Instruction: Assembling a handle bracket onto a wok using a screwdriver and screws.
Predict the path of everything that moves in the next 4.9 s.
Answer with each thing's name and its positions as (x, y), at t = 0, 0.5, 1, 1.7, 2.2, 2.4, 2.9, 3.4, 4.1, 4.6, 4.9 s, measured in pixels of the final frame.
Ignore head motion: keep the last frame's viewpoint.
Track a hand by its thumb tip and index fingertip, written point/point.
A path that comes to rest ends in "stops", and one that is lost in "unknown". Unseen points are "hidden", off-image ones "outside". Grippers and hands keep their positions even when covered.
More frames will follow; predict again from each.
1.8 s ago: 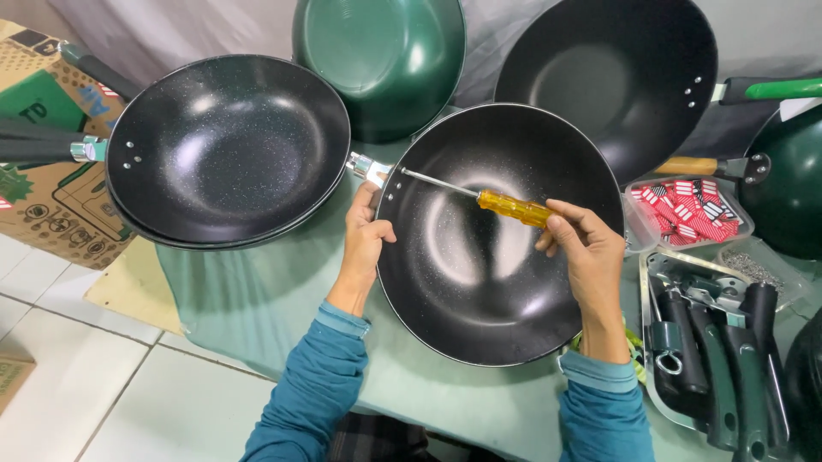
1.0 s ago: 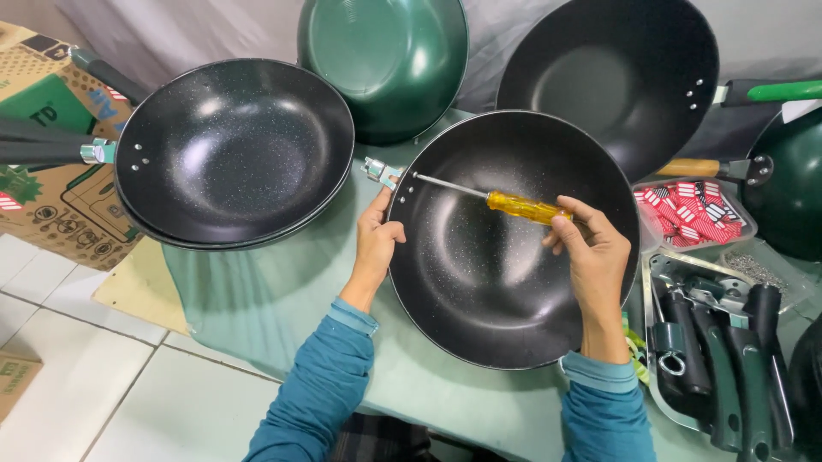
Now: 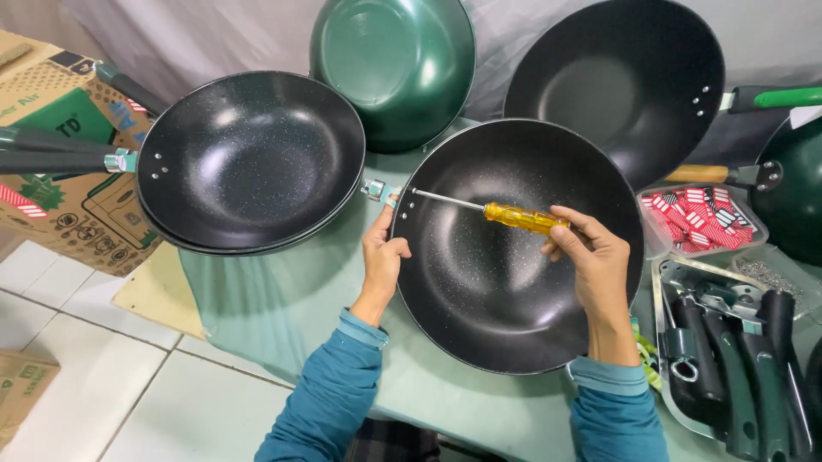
right hand: (553, 228)/(556, 208) (562, 229)/(564, 209) (552, 228)/(554, 210) (551, 231)/(552, 210) (551, 230)/(549, 218) (544, 241)/(547, 215) (548, 225)/(538, 222) (544, 237)/(542, 220) (558, 226)/(553, 211) (554, 231)/(550, 217) (552, 235)/(552, 218)

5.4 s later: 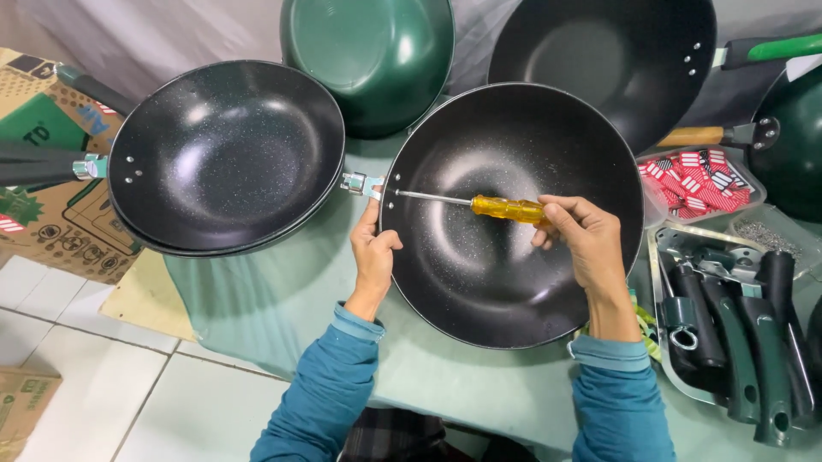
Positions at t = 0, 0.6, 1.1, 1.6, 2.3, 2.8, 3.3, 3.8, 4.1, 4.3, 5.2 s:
right hand: (548, 207)/(541, 197) (547, 207)/(540, 197) (546, 214)/(543, 196) (542, 219)/(544, 199) (545, 215)/(542, 200) (542, 223)/(542, 200) (540, 223)/(539, 199) (536, 223)/(538, 199) (542, 218)/(542, 197) (544, 211)/(534, 202) (546, 211)/(535, 203)

